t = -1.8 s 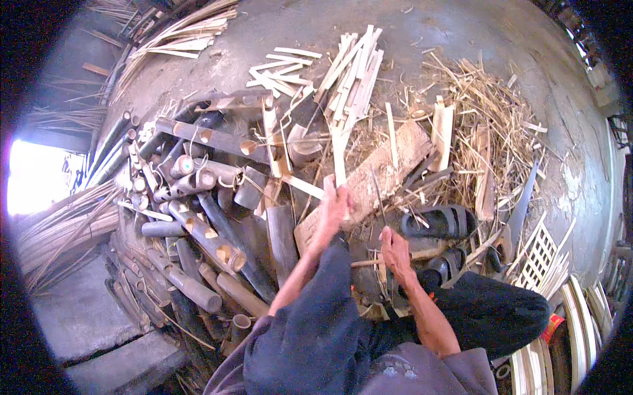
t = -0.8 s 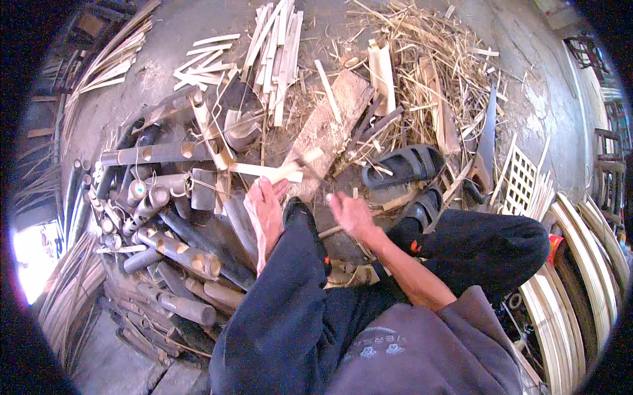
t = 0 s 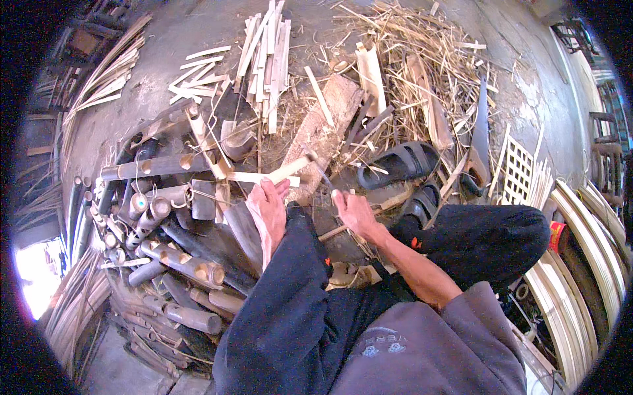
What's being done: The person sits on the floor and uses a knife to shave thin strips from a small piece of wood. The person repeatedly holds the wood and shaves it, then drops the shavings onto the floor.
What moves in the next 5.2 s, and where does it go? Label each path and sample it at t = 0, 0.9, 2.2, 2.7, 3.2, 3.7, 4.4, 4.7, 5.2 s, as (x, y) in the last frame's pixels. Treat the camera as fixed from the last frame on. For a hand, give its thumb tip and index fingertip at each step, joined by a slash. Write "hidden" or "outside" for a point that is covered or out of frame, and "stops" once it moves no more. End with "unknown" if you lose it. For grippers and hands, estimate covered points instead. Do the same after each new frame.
long knife with dark handle: (323, 177) (296, 193) (339, 172) (329, 171) (312, 180) (334, 175) (328, 180) (319, 178) (332, 183)
short pale bamboo strip: (259, 178) (259, 178) (271, 177) (269, 174) (274, 185) (282, 163) (291, 188) (285, 187) (305, 183)
left hand: (264, 177)/(277, 182) (267, 194)/(264, 185) (256, 172)/(259, 174) (248, 172)/(257, 163) (255, 188)/(264, 197) (285, 183)/(292, 182) (265, 198)/(278, 203) (261, 192)/(274, 199) (274, 187)/(307, 188)
right hand: (335, 198)/(342, 207) (327, 208)/(337, 210) (350, 189)/(357, 197) (343, 195)/(354, 203) (327, 205)/(332, 214) (347, 197)/(354, 205) (335, 209)/(341, 214) (331, 204)/(340, 212) (346, 203)/(354, 210)

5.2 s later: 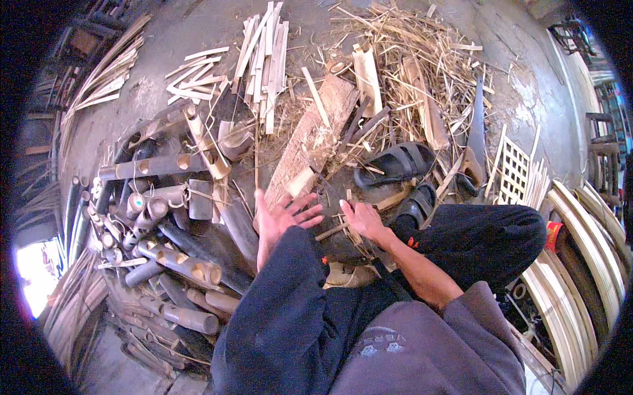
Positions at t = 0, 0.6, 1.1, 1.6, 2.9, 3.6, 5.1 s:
long knife with dark handle: (327, 184) (325, 150) (290, 136) (292, 135) (289, 138) (288, 136) (284, 137)
short pale bamboo strip: (301, 183) (252, 162) (282, 162) (300, 165) (306, 164) (306, 163) (300, 170)
left hand: (270, 186)/(303, 188) (257, 155)/(260, 146) (277, 171)/(290, 151) (291, 162)/(306, 165) (298, 161)/(312, 165) (297, 160)/(311, 159) (281, 161)/(293, 151)
right hand: (341, 203)/(349, 210) (338, 184)/(338, 171) (321, 165)/(321, 195) (323, 166)/(324, 202) (318, 173)/(322, 196) (316, 177)/(307, 173) (316, 189)/(314, 163)

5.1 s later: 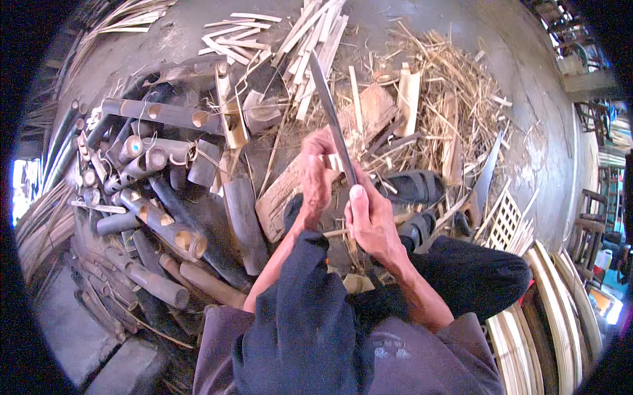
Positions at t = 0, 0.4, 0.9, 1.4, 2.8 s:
long knife with dark handle: (334, 126) (320, 135) (335, 126) (345, 135) (325, 170)
short pale bamboo strip: (333, 163) (329, 167) (355, 149) (362, 159) (359, 147)
left hand: (319, 148)/(331, 142) (277, 169)/(281, 161) (359, 156)/(355, 140) (382, 148)/(376, 141) (384, 151)/(371, 138)
right hand: (354, 187)/(352, 161) (338, 182)/(340, 161) (350, 172)/(340, 171) (348, 172)/(346, 168) (330, 201)/(335, 201)

